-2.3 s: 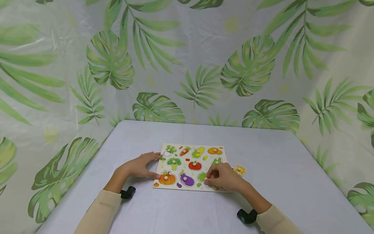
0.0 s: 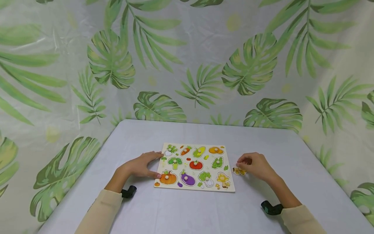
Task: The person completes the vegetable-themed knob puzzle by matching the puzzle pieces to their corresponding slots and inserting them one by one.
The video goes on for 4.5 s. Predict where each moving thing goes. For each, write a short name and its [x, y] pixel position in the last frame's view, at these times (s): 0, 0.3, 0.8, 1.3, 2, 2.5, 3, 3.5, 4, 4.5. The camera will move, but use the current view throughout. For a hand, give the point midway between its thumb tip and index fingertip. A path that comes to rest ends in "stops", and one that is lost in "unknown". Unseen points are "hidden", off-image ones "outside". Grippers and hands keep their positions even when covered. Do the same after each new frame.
yellow mushroom puzzle piece: [240, 171] [240, 171] [239, 170] [239, 170] [240, 168] [239, 166] [237, 165] [229, 169] [224, 174] [223, 178]
right hand: [239, 164] [240, 165] [241, 169] [242, 170] [242, 167] [241, 164] [238, 164] [232, 168] [227, 172] [224, 176]

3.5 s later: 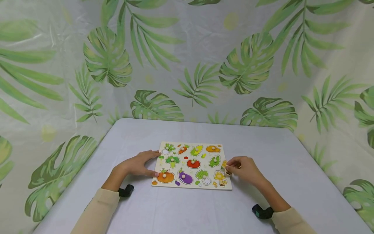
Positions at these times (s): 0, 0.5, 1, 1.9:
yellow mushroom puzzle piece: [226, 167] [221, 172] [220, 176] [219, 177]
right hand: [229, 166] [224, 171] [221, 174] [220, 177]

